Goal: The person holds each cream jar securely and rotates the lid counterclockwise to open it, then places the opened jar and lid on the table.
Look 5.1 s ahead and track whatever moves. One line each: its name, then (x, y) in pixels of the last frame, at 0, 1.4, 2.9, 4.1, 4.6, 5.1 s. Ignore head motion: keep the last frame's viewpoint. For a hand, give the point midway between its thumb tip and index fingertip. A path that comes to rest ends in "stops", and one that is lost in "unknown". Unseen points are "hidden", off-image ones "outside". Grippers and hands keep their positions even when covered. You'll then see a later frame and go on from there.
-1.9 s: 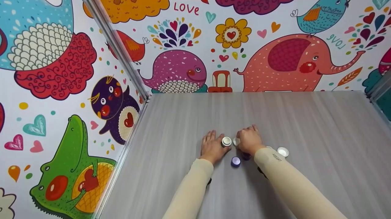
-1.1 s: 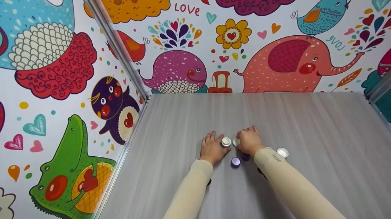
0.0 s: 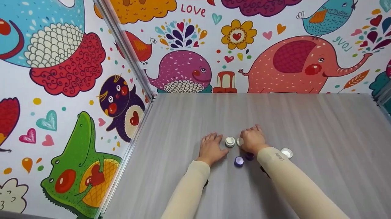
small purple cream jar: (239, 163) (239, 163) (236, 161) (230, 155) stops
purple round jar lid: (239, 161) (239, 161) (238, 159) (233, 153) stops
left hand: (224, 145) (227, 153) (237, 165) (231, 158) stops
right hand: (243, 145) (243, 145) (242, 147) (237, 158) stops

